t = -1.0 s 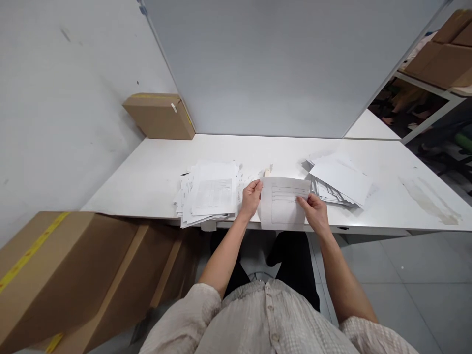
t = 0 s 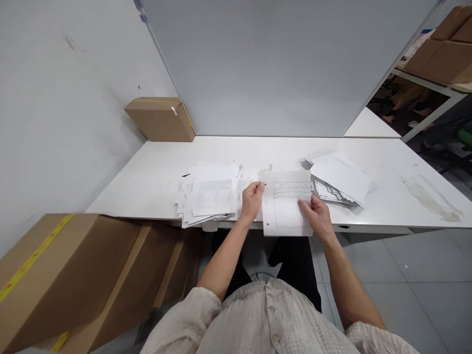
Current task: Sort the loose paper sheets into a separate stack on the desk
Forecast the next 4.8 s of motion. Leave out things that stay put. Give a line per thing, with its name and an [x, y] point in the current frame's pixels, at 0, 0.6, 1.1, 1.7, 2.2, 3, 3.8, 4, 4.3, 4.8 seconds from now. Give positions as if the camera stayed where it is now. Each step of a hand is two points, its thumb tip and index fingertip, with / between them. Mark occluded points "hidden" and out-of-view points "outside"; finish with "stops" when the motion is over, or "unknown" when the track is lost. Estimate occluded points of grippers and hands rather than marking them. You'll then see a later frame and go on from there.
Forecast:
hole-punched printed form sheets: [286, 203] [288, 210] [284, 207] [284, 193] [216, 187] stops
white sheet with QR code: hidden hidden hidden hidden [341, 175] [295, 183] [279, 202] [280, 204] hidden hidden
sheet with dense printed text: hidden hidden hidden hidden hidden [349, 181] [342, 175] [318, 180] [288, 203] [280, 202]
right hand: [300, 203]/[299, 202] [295, 208]/[295, 208] [292, 204]/[293, 206] [298, 191]/[296, 189] [258, 175]/[262, 174] [313, 179]/[310, 184] [336, 178]/[331, 179] [339, 177]/[335, 181] [300, 184]/[306, 192] [292, 186]/[294, 189]

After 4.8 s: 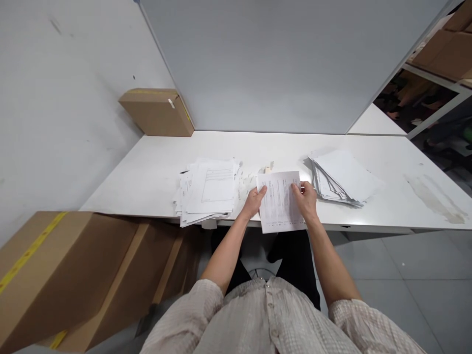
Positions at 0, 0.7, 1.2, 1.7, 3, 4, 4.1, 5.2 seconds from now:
sheet with dense printed text: [282, 202] [281, 202] [281, 203] [285, 208] [286, 209] [219, 188] stops
left hand: [266, 187]/[271, 186] [267, 189]/[272, 189] [268, 189]/[271, 189] [267, 189]/[270, 189] [256, 191]/[268, 181] unknown
right hand: [294, 185]/[296, 188] [292, 185]/[296, 191] [293, 186]/[298, 179] [293, 203]/[290, 198] [293, 202]/[292, 197] [227, 180]/[223, 174] [244, 176]/[241, 174] [337, 177]/[335, 179]

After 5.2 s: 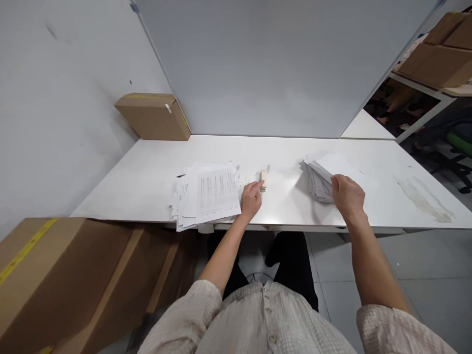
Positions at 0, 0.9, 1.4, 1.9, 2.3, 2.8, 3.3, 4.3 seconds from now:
white sheet with dark edge marks: [338, 174] [282, 204] [280, 204] [278, 206] hidden hidden hidden hidden
sheet with sparse printed text: hidden [341, 174] [339, 174] [309, 189] [281, 202] [279, 205] [283, 190] [285, 189]
left hand: [259, 191]/[264, 181] [267, 194]/[270, 193] [267, 194]/[269, 192] [266, 194]/[270, 194] [263, 190]/[269, 193] [264, 193]/[269, 193] [266, 185]/[270, 185] [267, 182]/[257, 194]

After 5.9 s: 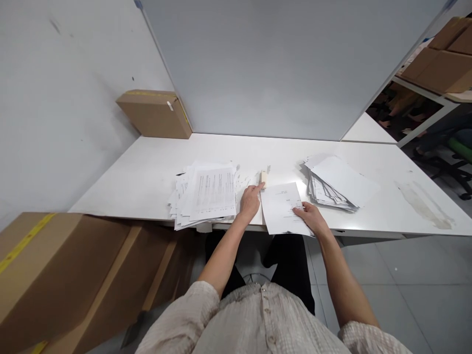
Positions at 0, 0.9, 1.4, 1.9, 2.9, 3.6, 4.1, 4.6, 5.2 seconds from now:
sheet with sparse printed text: [285, 207] [243, 197] [213, 194] [208, 194] stops
white sheet with small printed rectangle: hidden hidden hidden [340, 179] [345, 178] [282, 204] [281, 202] [280, 202] hidden
blank white sheet: hidden hidden hidden hidden hidden [339, 175] [340, 176] [340, 167] [285, 204]
right hand: [293, 209]/[293, 207] [256, 189]/[256, 186] [221, 192]/[229, 182] [258, 183]/[258, 176] [335, 184]/[333, 188] [329, 183]/[337, 176] [335, 189]/[332, 190] [360, 181]/[354, 179] [299, 199]/[300, 203]

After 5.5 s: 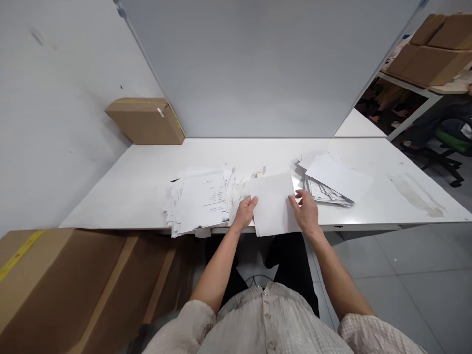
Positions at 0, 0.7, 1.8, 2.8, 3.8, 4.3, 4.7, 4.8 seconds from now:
blank white sheet: [275, 204] [277, 189] [287, 215] [282, 207] [234, 200] [215, 199] [200, 198] [200, 198]
left hand: [257, 198]/[262, 198] [258, 192]/[260, 194] [250, 194]/[256, 185] [249, 198]/[259, 185] unknown
right hand: [291, 196]/[295, 193] [292, 191]/[291, 191] [297, 212]/[299, 215] [292, 207]/[294, 210] [249, 190]/[249, 192] unknown

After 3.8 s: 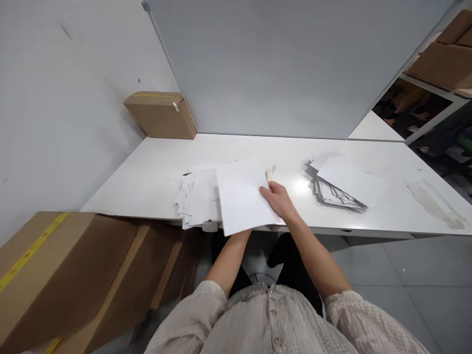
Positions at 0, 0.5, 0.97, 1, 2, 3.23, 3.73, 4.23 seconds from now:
blank white sheet: [246, 196] [227, 194] [211, 193] stops
white sheet with printed border: [351, 180] [351, 180] [351, 180] [351, 180] [347, 174] [282, 205] [267, 209] [261, 192]
white sheet with QR code: hidden hidden hidden hidden hidden [335, 175] [293, 205] [284, 209]

